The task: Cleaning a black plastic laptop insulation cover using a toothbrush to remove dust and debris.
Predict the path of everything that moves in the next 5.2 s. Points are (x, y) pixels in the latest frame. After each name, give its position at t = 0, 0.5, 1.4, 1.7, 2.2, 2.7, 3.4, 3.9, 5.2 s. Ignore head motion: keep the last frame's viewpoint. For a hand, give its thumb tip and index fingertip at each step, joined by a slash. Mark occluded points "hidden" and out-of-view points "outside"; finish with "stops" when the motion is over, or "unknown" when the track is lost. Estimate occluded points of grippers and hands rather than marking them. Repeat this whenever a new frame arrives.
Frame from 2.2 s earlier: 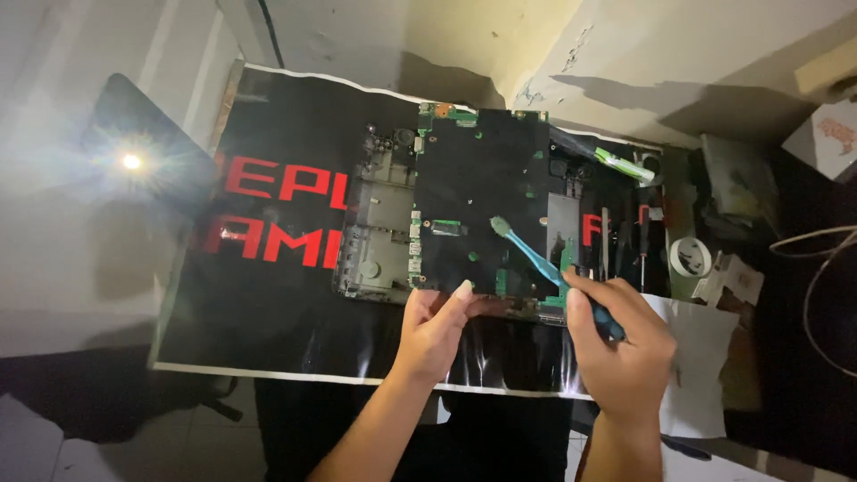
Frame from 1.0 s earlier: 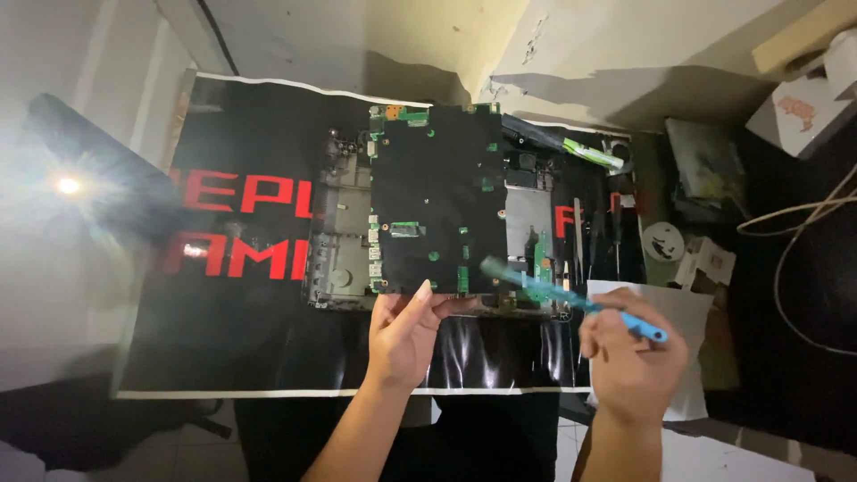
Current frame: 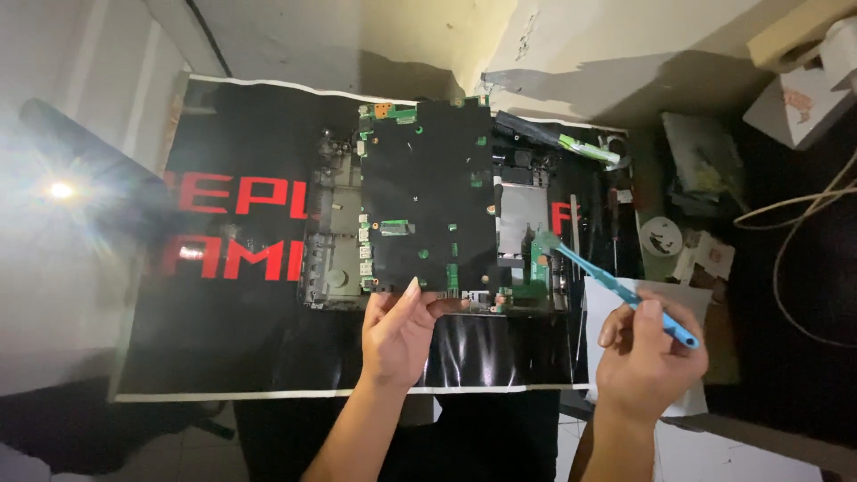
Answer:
blue toothbrush: (619, 289) (600, 293) (571, 226) (552, 252) (551, 279) (537, 296) (538, 297) (543, 303) (567, 314)
left hand: (415, 286)/(421, 284) (418, 287)/(426, 283) (421, 290)/(419, 328) (422, 297)/(422, 262) (419, 299)/(426, 269) (425, 296)/(432, 271) (430, 301)/(433, 272) stops
right hand: (645, 302)/(635, 301) (627, 305)/(616, 303) (553, 275)/(564, 238) (528, 274)/(541, 260) (530, 283)/(535, 270) (518, 293)/(525, 279) (517, 293)/(521, 284) (517, 294)/(522, 284) (549, 282)/(538, 302)

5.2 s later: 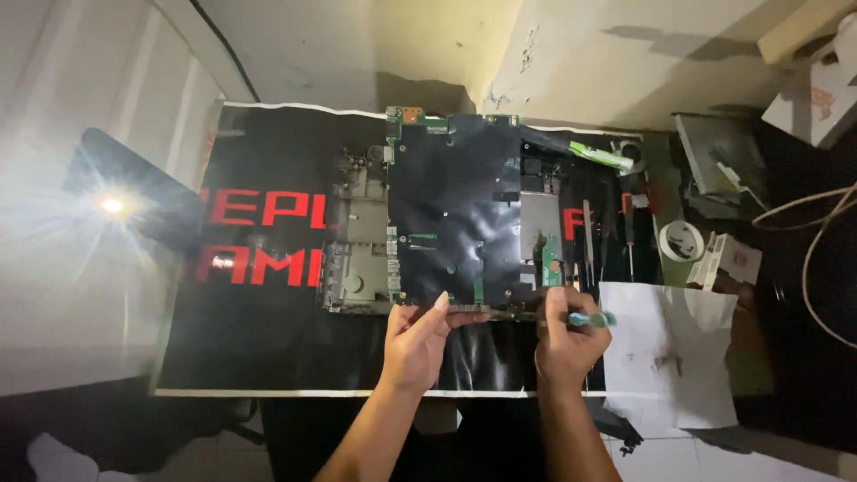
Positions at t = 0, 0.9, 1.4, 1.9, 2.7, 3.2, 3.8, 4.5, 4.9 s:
laptop motherboard with black insulation cover: (454, 209) (443, 210) (453, 221) (460, 228) (467, 228) (474, 230) (479, 231) (492, 220) (496, 210)
blue toothbrush: (577, 319) (573, 271) (572, 257) (574, 260) (589, 259) (596, 260) (602, 264) stops
left hand: (445, 310)/(448, 280) (435, 302)/(437, 272) (424, 298)/(432, 269) (425, 298)/(427, 257) (437, 302)/(432, 258) (443, 300)/(442, 263) (495, 346)/(484, 309) (425, 292)/(420, 235) (494, 357)/(492, 293)
right hand: (559, 287)/(548, 307) (537, 256)/(527, 258) (529, 239)/(522, 239) (515, 249)/(511, 251) (532, 251)/(521, 252) (531, 249)/(525, 253) (537, 247)/(528, 248) (541, 250)/(566, 268) (541, 247)/(552, 256)

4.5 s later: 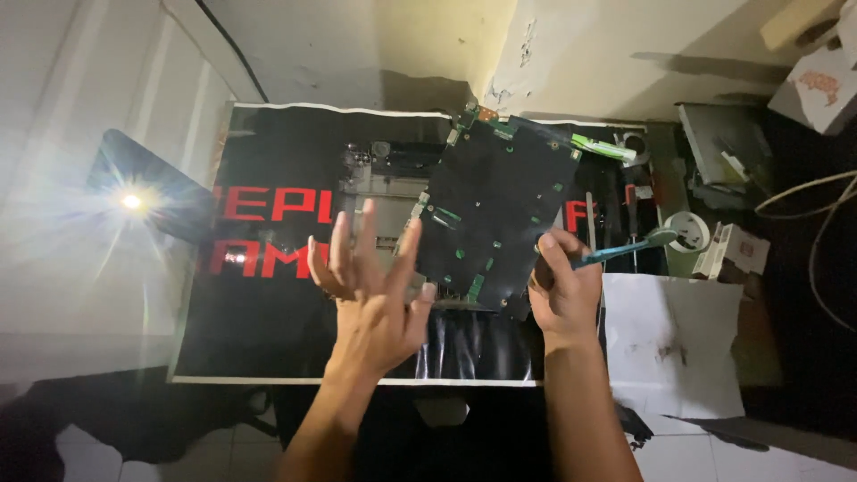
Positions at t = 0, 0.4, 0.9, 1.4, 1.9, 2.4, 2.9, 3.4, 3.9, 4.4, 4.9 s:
laptop motherboard with black insulation cover: (493, 212) (496, 202) (494, 203) (456, 177) (451, 179) (447, 173) (437, 170) (430, 166) (431, 165) (426, 162) (412, 156)
blue toothbrush: (609, 253) (607, 250) (608, 247) (595, 175) (575, 176) (591, 178) (554, 141) (556, 150) (545, 177) (537, 187) (491, 220)
left hand: (426, 281)/(420, 226) (494, 343)/(492, 281) (383, 305)/(408, 315) (362, 166)/(412, 180) (369, 180)/(418, 181) (365, 191)/(403, 194) (368, 180)/(407, 182) (363, 179)/(399, 179) (364, 178)/(400, 177) (377, 184)/(392, 182) (350, 178)/(390, 170)
right hand: (540, 240)/(567, 258) (541, 237)/(552, 245) (540, 239)/(543, 243) (524, 180)/(526, 182) (511, 180)/(518, 182) (564, 168)/(542, 212) (538, 169)/(539, 156) (586, 174)/(571, 171) (570, 184)/(563, 193) (566, 181)/(563, 186) (507, 212)/(510, 210)

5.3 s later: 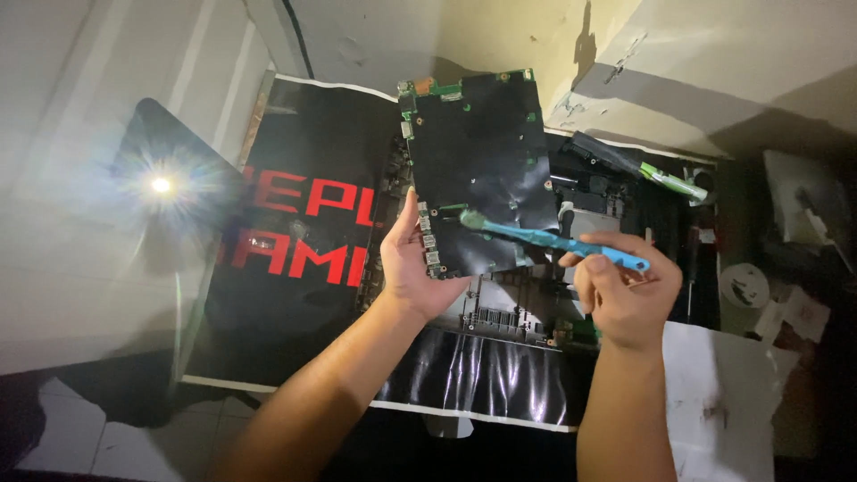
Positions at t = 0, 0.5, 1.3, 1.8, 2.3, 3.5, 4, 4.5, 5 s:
laptop motherboard with black insulation cover: (481, 174) (481, 174) (484, 182) (495, 184) (511, 184) (566, 149) (571, 149) (553, 151) (565, 145)
blue toothbrush: (556, 241) (527, 245) (550, 259) (628, 221) (638, 233) (680, 237) (695, 241) (669, 243) (678, 241)
left hand: (399, 197)/(440, 194) (406, 190)/(450, 186) (412, 194)/(452, 191) (412, 202)/(447, 198) (439, 192)/(490, 190) (516, 262)/(504, 220) (444, 198)/(461, 267) (485, 233)/(482, 204) (485, 239)/(485, 220)
right hand: (588, 252)/(583, 237) (564, 253)/(551, 239) (595, 273)/(581, 252) (606, 244)/(605, 225) (563, 236)/(577, 213) (585, 223)/(610, 207) (599, 227)/(608, 221) (581, 231)/(600, 212) (592, 222)/(612, 202)

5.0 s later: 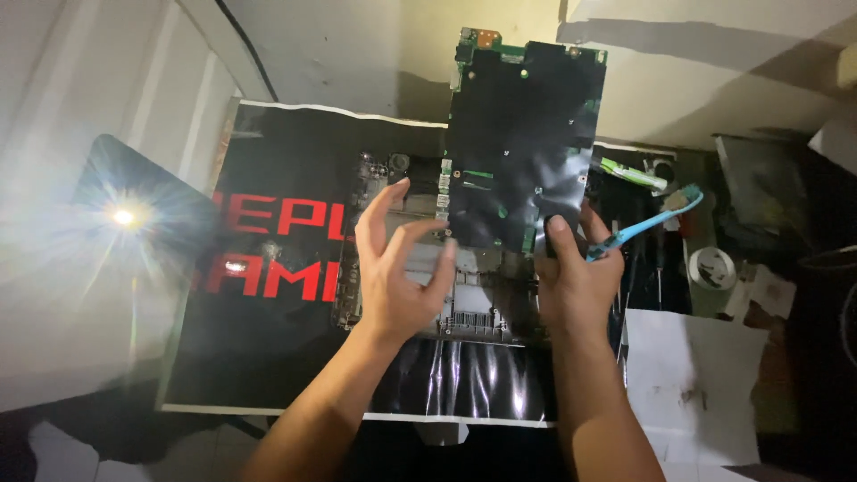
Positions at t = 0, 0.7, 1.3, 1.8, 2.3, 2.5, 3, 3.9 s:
laptop motherboard with black insulation cover: (520, 147) (494, 171) (459, 203) (465, 201) (459, 202) stops
blue toothbrush: (632, 230) (624, 232) (621, 240) (624, 240) (618, 242) (618, 244) (615, 245) (610, 245)
left hand: (447, 242)/(444, 224) (402, 214)/(401, 181) (382, 208)/(422, 193) (384, 208)/(422, 192) (379, 210)/(416, 197) (380, 207)/(417, 193) (380, 212)/(416, 196) (379, 202)/(426, 188)
right hand: (551, 219)/(570, 199) (548, 227)/(560, 207) (546, 246)/(546, 222) (544, 247)/(548, 220) (538, 247)/(542, 222) (543, 251)/(545, 225) (540, 251)/(543, 225) (528, 252)/(533, 228)

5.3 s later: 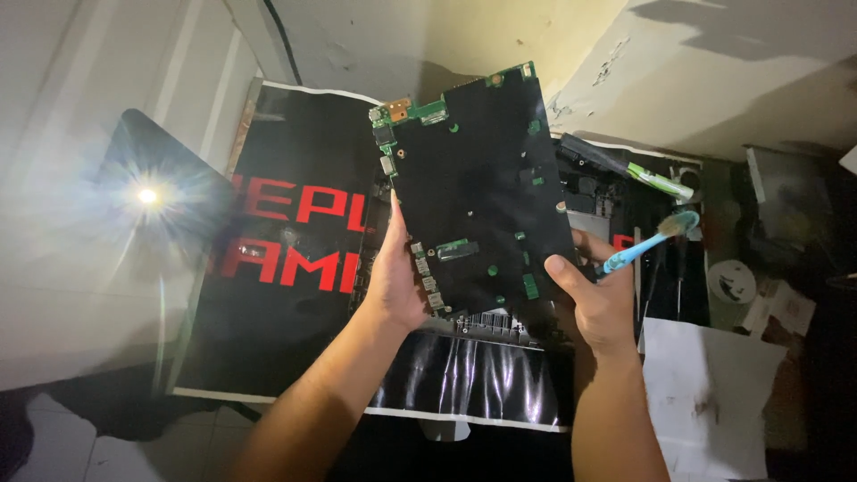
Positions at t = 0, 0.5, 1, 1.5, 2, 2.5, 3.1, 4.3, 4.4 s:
laptop motherboard with black insulation cover: (474, 195) (474, 195) (470, 196) (467, 197) (464, 197) (463, 202) (443, 206) (451, 208) (455, 211)
blue toothbrush: (629, 253) (629, 253) (618, 257) (617, 259) (615, 261) (615, 261) (624, 217) (590, 227) (571, 237)
left hand: (397, 198)/(439, 182) (394, 199)/(440, 186) (384, 199)/(442, 191) (382, 198)/(440, 190) (377, 203)/(434, 194) (381, 201)/(442, 190) (375, 206)/(431, 189) (381, 195)/(445, 182) (390, 191)/(463, 188)
right hand: (545, 256)/(548, 233) (546, 256)/(548, 235) (539, 260)/(541, 238) (540, 265)/(543, 241) (536, 267)/(541, 241) (539, 268)/(542, 245) (576, 232)/(571, 237) (614, 248)/(627, 243) (601, 248)/(614, 248)

